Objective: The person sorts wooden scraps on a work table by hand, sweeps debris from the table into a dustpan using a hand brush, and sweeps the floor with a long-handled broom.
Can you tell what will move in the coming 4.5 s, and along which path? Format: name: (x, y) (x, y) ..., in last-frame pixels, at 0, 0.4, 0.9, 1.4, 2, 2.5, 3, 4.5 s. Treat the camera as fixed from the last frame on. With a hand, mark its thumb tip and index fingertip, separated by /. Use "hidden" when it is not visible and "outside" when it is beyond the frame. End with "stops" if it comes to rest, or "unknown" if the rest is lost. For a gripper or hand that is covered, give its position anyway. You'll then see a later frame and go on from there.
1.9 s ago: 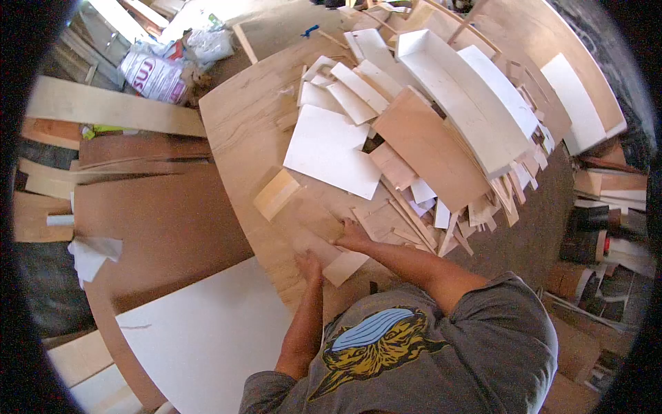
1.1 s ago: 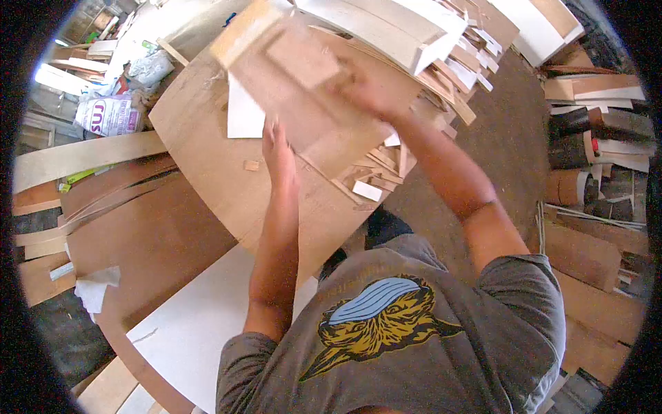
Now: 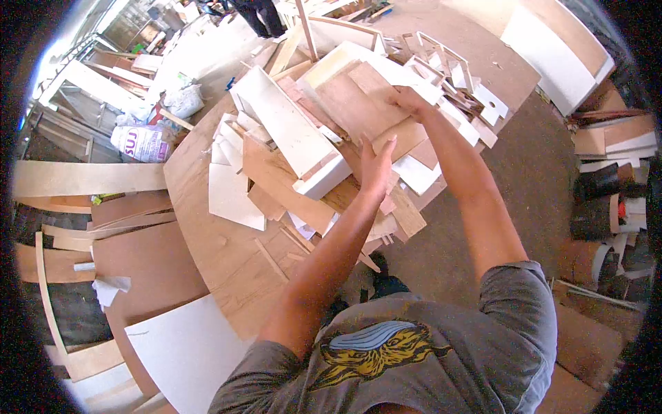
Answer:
small white offcut: (308, 284) (308, 284) (308, 284) (301, 276) (297, 274) (293, 269) (293, 244) hidden
bunch of short wood scraps: (304, 260) (304, 260) (304, 260) (304, 260) (304, 260) (297, 253) (290, 235) (276, 274)
left hand: (395, 135)/(365, 133) (375, 132)/(369, 132) (295, 274)/(293, 268) (292, 283)/(285, 278) (285, 277)/(282, 274) (293, 274)/(292, 276) (281, 281)/(279, 280) (276, 296)/(271, 293)
right hand: (387, 104)/(384, 95) (371, 117)/(373, 99) (308, 279)/(309, 266) (297, 289)/(302, 258) (295, 285)/(300, 259) (289, 277)/(292, 255) (286, 258)/(296, 239) (275, 284)/(275, 274)

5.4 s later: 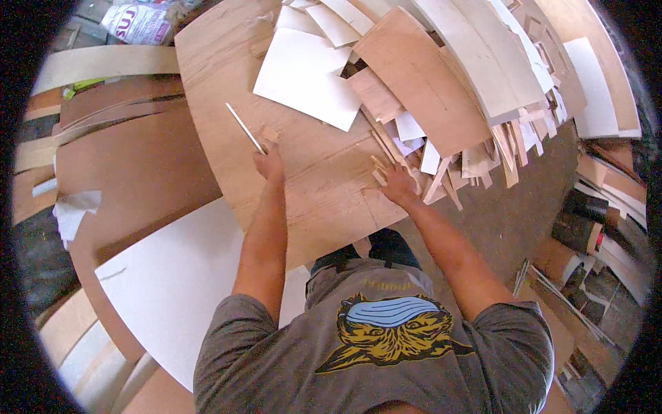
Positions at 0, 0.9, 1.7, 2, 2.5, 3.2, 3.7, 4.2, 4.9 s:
thin wooden strip with white edge: (245, 128) (252, 117) (451, 14) (466, 36) (492, 39) hidden hidden hidden hidden
bunch of short wood scraps: (381, 171) (376, 116) (510, 43) (511, 33) (543, 69) (543, 69) hidden hidden hidden
long white wooden box: (488, 54) (488, 54) (488, 54) (488, 54) (483, 34) (482, 39) (487, 42) (502, 47) (494, 40)
left hand: (274, 145)/(262, 152) (276, 137)/(270, 140) (474, 23)/(463, 23) (476, 38)/(470, 45) (494, 51)/(479, 43) (503, 40)/(494, 25) (519, 43)/(508, 28) (528, 73)/(513, 61) (549, 193)/(544, 197)
right hand: (379, 188)/(382, 165) (374, 139)/(385, 119) (486, 42)/(497, 32) (501, 51)/(505, 39) (529, 52)/(530, 44) (520, 61)/(514, 63) (522, 72)/(514, 68) (554, 83)/(550, 76) (551, 205)/(553, 190)

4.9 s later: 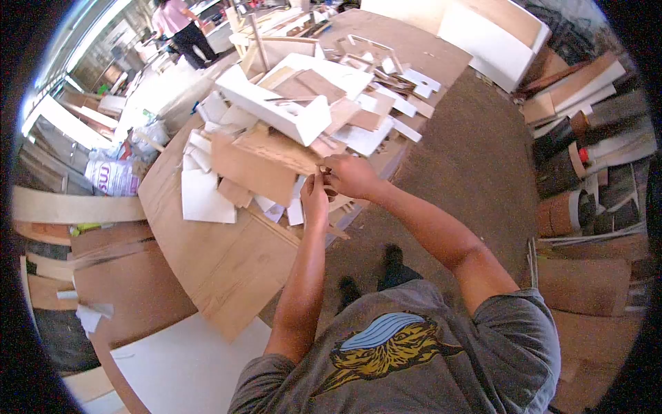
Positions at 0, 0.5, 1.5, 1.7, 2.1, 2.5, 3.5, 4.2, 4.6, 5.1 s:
left hand: (316, 169)/(328, 175) (459, 142)/(462, 149) (500, 70)/(501, 78) (502, 63)/(503, 70) (499, 45)/(500, 51) (482, 30)/(483, 35) outside/(436, 3) outside outside outside
right hand: (328, 176)/(323, 164) (474, 151)/(469, 141) (504, 81)/(502, 73) (506, 74)/(503, 67) (507, 51)/(502, 46) (491, 35)/(486, 31) (442, 2)/outside outside outside outside

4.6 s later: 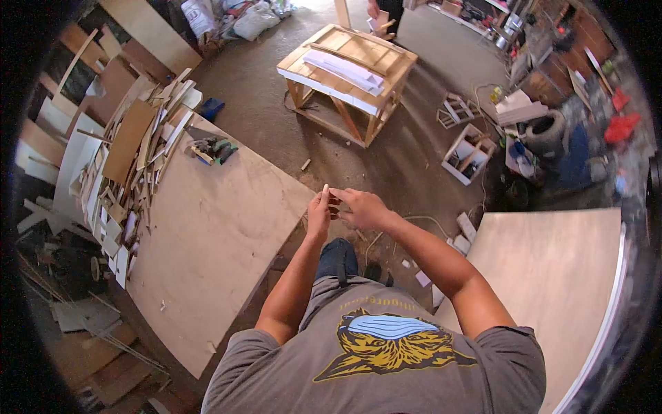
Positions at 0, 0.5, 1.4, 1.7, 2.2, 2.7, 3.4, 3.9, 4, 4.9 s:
blue long-handled dustpan: (212, 109) (212, 109) (212, 109) (212, 109) (212, 109) (212, 109) (209, 122) (215, 109) (218, 103) (228, 113)
left hand: (324, 186)/(336, 196) (287, 107)/(298, 110) (232, 54)/(241, 58) (204, 55)/(212, 57) (189, 48)/(196, 49) (176, 45)/(181, 45) (175, 81)/(174, 86) (181, 83)/(180, 84) (178, 79)/(179, 79) (194, 78)/(196, 83)
right hand: (342, 214)/(333, 189) (303, 113)/(291, 101) (248, 51)/(235, 49) (216, 50)/(206, 51) (197, 42)/(190, 42) (185, 39)/(177, 42) (167, 66)/(161, 72) (169, 72)/(167, 77) (173, 78)/(172, 83) (202, 118)/(197, 127)

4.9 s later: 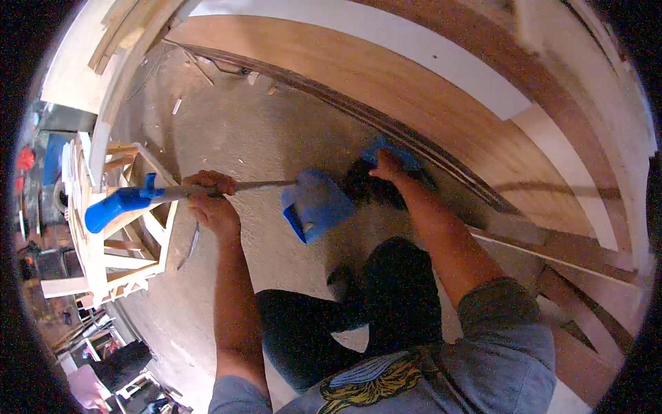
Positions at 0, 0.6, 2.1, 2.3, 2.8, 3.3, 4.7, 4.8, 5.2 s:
blue long-handled dustpan: (317, 205) (312, 210) (123, 178) (117, 151) (99, 100) (114, 58) (132, 23) (136, 18) outside
blue broom head with black bristles: (385, 171) (376, 185) (41, 129) (42, 116) hidden hidden outside outside outside
left hand: (188, 190)/(210, 180) (161, 230)/(183, 215) unknown
right hand: (371, 174)/(378, 146) (384, 177)/(393, 153) unknown

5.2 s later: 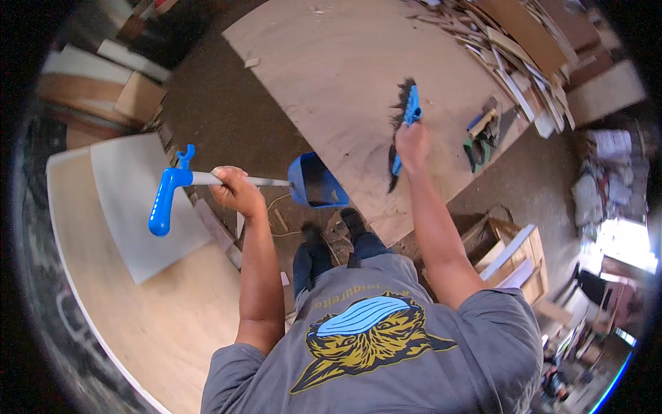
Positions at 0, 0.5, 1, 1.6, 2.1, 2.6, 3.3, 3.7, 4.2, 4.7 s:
blue long-handled dustpan: (316, 182) (274, 153) (258, 131) (284, 97) (296, 79) (283, 56) (289, 55) (282, 61) (279, 58) (294, 88)
blue broom head with black bristles: (405, 129) (387, 147) (432, 136) (426, 80) (400, 83) (389, 89) (389, 89) (389, 89) (394, 84) (400, 78)
short wooden slat: hidden hidden hidden (418, 10) (418, 10) (420, 9) (422, 8) outside (450, 6) hidden
left hand: (217, 168)/(233, 176) (197, 109)/(209, 119) (197, 84)/(207, 93) (214, 49)/(222, 62) (228, 36)/(236, 50) (242, 32)/(249, 44) (252, 26)/(260, 39) (241, 35)/(250, 45) (245, 33)/(252, 44) (237, 34)/(244, 46)
right hand: (403, 128)/(409, 127) (361, 143)/(371, 138) (410, 137)/(421, 136) (420, 65)/(426, 65) (377, 58)/(389, 58) (421, 16)/(423, 8) (427, 18)/(430, 14) (459, 10)/(464, 6) (377, 75)/(403, 61) (376, 76)/(385, 55)

